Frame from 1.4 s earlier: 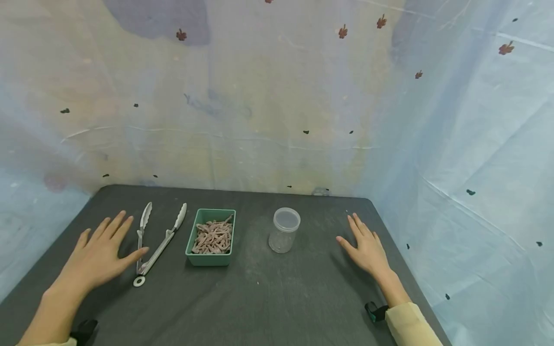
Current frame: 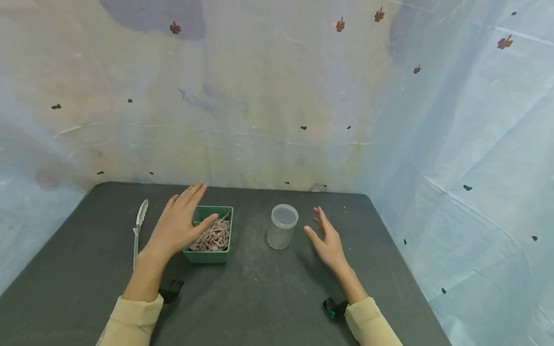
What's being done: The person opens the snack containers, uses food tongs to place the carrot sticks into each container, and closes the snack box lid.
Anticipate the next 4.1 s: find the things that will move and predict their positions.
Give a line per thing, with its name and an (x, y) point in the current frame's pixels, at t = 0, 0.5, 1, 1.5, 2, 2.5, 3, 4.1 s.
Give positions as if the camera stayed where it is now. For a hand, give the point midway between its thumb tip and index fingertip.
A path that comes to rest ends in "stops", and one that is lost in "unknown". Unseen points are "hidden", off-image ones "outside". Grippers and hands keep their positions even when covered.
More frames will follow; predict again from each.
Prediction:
left hand: (206, 201) (242, 200) (267, 205) (278, 213) (278, 215) (278, 215) (279, 213) (281, 220)
right hand: (309, 217) (292, 223) (282, 224) (282, 226) stops

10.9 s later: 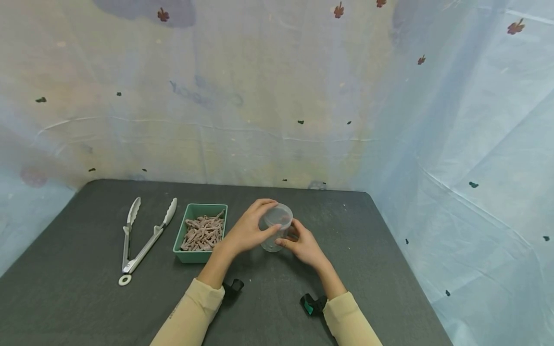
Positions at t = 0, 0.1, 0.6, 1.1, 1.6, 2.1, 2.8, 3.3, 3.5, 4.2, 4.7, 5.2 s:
round clear plastic lid: (278, 215) (278, 215) (277, 211) (273, 218) (267, 245) (261, 270) (254, 281) stops
left hand: (276, 216) (276, 216) (274, 212) (269, 219) (263, 246) (259, 273) (252, 285) (253, 281) (251, 269) (192, 219) (143, 213) (131, 230)

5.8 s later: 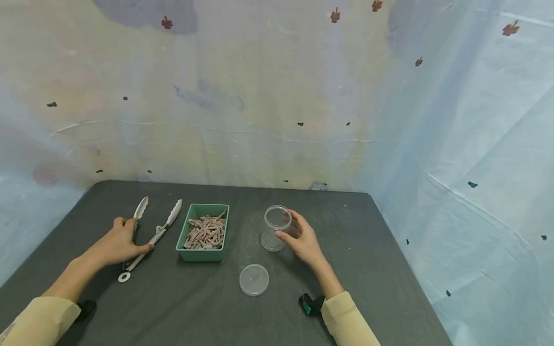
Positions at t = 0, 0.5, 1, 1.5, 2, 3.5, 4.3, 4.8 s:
metal food tongs: (147, 235) (135, 230) (134, 227) (123, 216) (137, 214) (169, 216) (168, 216) (165, 219)
left hand: (137, 233) (125, 229) (129, 224) (121, 214) (141, 216) (176, 221) (175, 223) (173, 224)

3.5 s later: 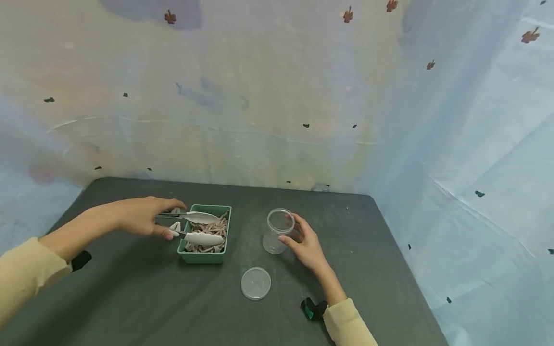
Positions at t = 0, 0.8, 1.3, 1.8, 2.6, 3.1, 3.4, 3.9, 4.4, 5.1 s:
small bunch of pinkish-brown snack sticks: hidden hidden hidden hidden hidden hidden hidden (206, 229) (206, 222) (210, 208)
left hand: (178, 224) (176, 225) (175, 227) (173, 226) (168, 225) (177, 227) (177, 228) (176, 229) (171, 226) (168, 214)

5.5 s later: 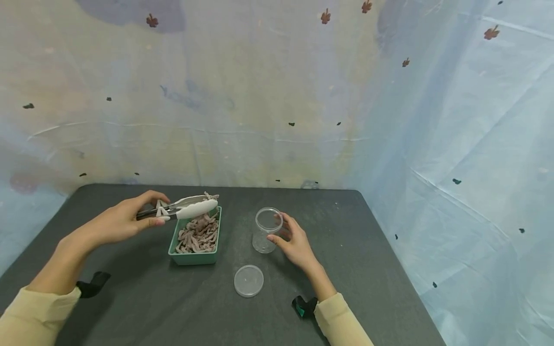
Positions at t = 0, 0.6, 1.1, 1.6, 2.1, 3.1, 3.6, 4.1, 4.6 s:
metal food tongs: (162, 210) (168, 203) (186, 196) (210, 193) (229, 200) (231, 212) (232, 212) (230, 213) (223, 211)
small bunch of pinkish-brown snack sticks: (206, 204) (211, 197) (229, 190) (252, 189) (269, 196) (270, 213) (270, 215) (264, 244) (264, 244)
left hand: (162, 212) (169, 204) (187, 194) (211, 194) (229, 200) (233, 214) (233, 214) (232, 214) (224, 212)

